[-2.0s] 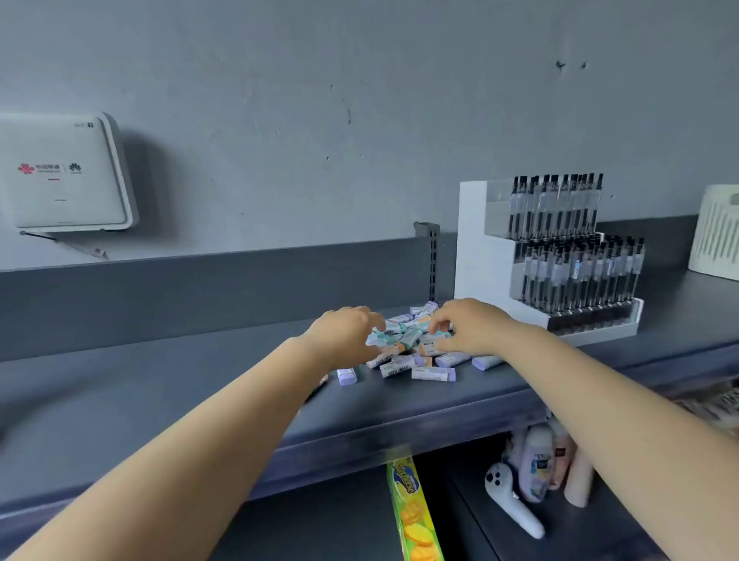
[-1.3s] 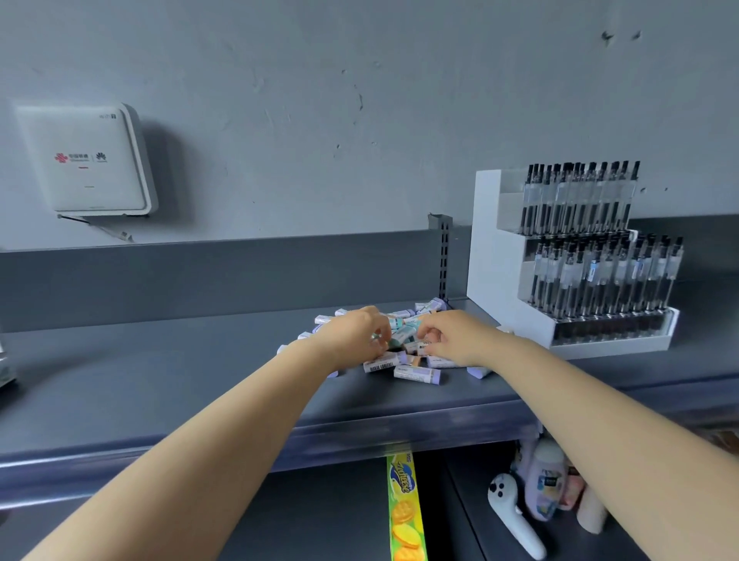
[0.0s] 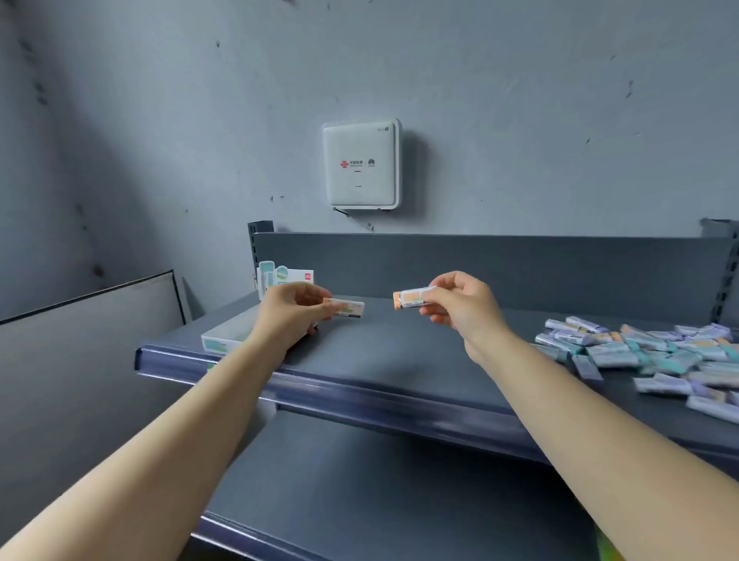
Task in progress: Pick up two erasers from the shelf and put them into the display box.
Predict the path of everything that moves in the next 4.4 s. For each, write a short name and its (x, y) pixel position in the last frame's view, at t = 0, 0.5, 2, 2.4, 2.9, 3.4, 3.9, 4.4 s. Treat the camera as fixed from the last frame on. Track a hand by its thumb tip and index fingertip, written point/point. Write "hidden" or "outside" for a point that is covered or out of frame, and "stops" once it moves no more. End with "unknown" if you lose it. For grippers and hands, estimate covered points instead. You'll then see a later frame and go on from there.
orange eraser in white sleeve: (344, 308) (247, 295) (252, 321) (257, 319) (262, 320) (246, 317) (246, 317) hidden
orange eraser in white sleeve: (413, 297) (288, 293) (282, 323) stops
left hand: (343, 304)/(333, 299) (251, 292)/(245, 290) (265, 319)/(268, 315) (264, 324)/(272, 319) (260, 313)/(277, 316) (262, 298)/(274, 293) (380, 321)/(391, 309) (585, 375)/(586, 362)
right hand: (427, 294)/(429, 289) (302, 293)/(300, 288) (291, 316)/(289, 315) (301, 313)/(293, 316) (299, 323)/(292, 322) (288, 296)/(292, 302) (398, 320)/(407, 313) (658, 394)/(663, 385)

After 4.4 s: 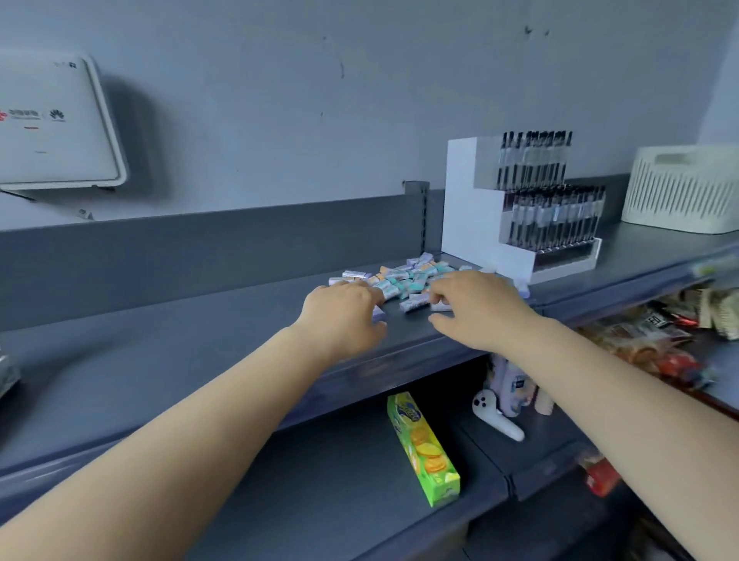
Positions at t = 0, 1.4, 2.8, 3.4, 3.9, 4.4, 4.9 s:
teal eraser in white sleeve: hidden (400, 271) outside outside outside outside outside
teal eraser in white sleeve: hidden (420, 258) outside outside outside outside outside
left hand: (383, 309)/(380, 299) (408, 284)/(396, 268) outside outside outside outside outside
right hand: (429, 304)/(428, 297) (422, 257)/(422, 260) outside outside outside outside outside

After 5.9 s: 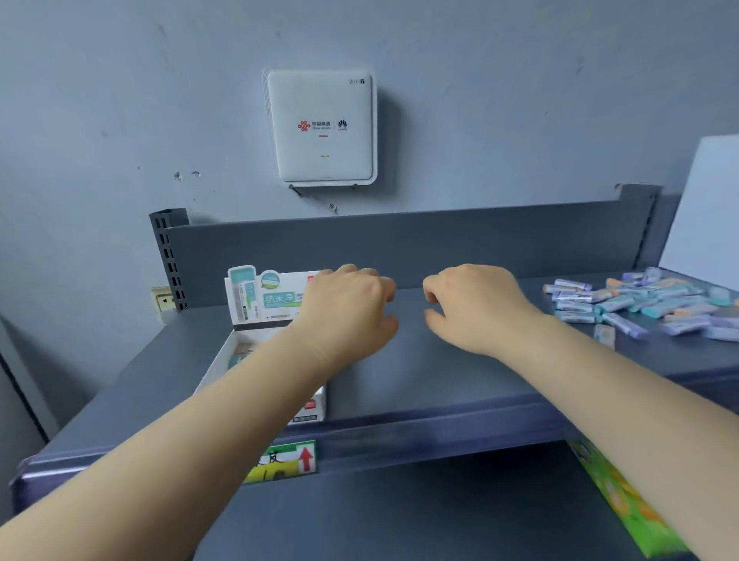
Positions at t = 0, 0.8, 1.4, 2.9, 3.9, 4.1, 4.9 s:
purple eraser in white sleeve: (686, 326) (686, 326) (678, 330) (588, 308) (269, 346) (263, 358) (261, 371)
purple eraser in white sleeve: hidden hidden outside (661, 291) (308, 332) (292, 340) (291, 362)
left hand: (399, 301)/(397, 283) (697, 328)/(681, 319) (725, 315)/(698, 308) (581, 291)/(575, 298) (269, 324)/(256, 337) (266, 337)/(255, 347) (250, 354)/(254, 361)
right hand: (424, 296)/(429, 292) outside outside/(726, 311) (639, 290)/(658, 284) (318, 325)/(321, 322) (303, 333)/(305, 329) (298, 359)/(302, 356)

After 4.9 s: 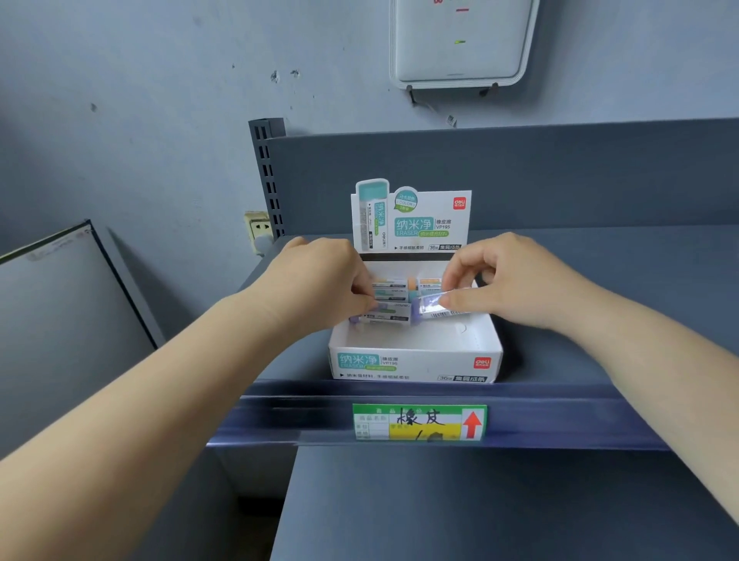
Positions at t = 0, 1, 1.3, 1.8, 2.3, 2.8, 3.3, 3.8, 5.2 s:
teal eraser in white sleeve: hidden hidden hidden hidden hidden hidden outside outside (611, 232)
orange eraser in white sleeve: outside outside outside outside outside outside outside outside (688, 228)
left hand: (372, 290)/(373, 299) (409, 252)/(403, 234) (599, 238)/(585, 192) outside outside outside outside outside (558, 212)/(560, 212)
right hand: (435, 302)/(443, 299) (445, 257)/(453, 255) (654, 241)/(653, 228) outside outside outside outside outside (664, 241)/(681, 220)

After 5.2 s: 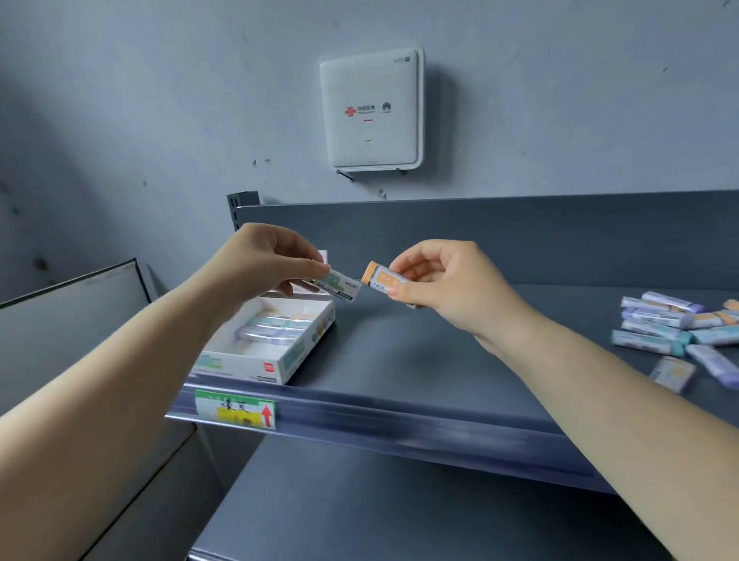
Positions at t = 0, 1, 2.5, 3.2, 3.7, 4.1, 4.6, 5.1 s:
teal eraser in white sleeve: (336, 283) (248, 336) (245, 341) stops
orange eraser in white sleeve: (389, 283) (256, 309) (227, 349) stops
left hand: (327, 269)/(324, 268) (249, 329)/(253, 327) (243, 297)/(245, 304) (532, 322)/(529, 311) outside outside outside outside
right hand: (385, 292)/(386, 278) (255, 318)/(259, 307) (238, 336)/(243, 328) (551, 333)/(556, 335) outside outside outside outside

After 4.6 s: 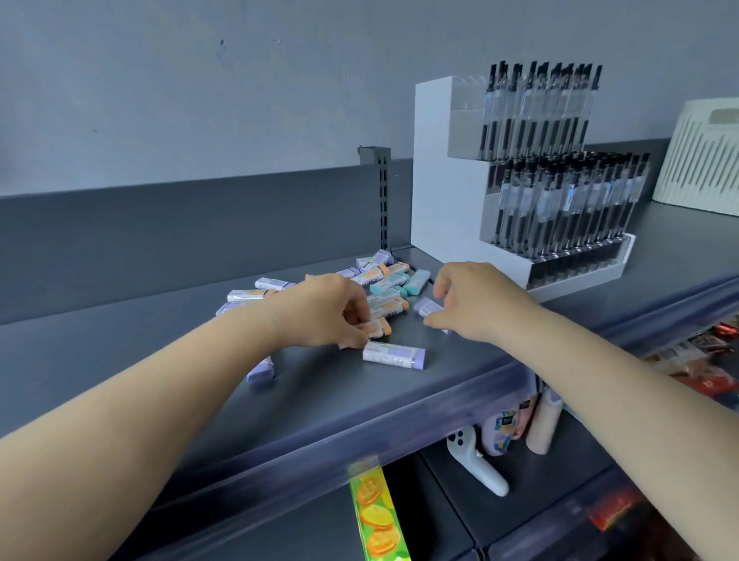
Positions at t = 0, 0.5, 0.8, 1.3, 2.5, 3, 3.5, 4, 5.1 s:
orange eraser in white sleeve: (372, 330) (361, 291) (334, 305) outside hidden hidden outside outside outside
purple eraser in white sleeve: (431, 309) (409, 275) (380, 281) (66, 435) hidden hidden hidden hidden hidden
left hand: (361, 340)/(365, 323) (369, 313)/(361, 291) (353, 321)/(328, 310) outside unknown
right hand: (428, 313)/(441, 301) (398, 279)/(401, 268) (372, 281)/(375, 272) (50, 442)/(53, 419) unknown

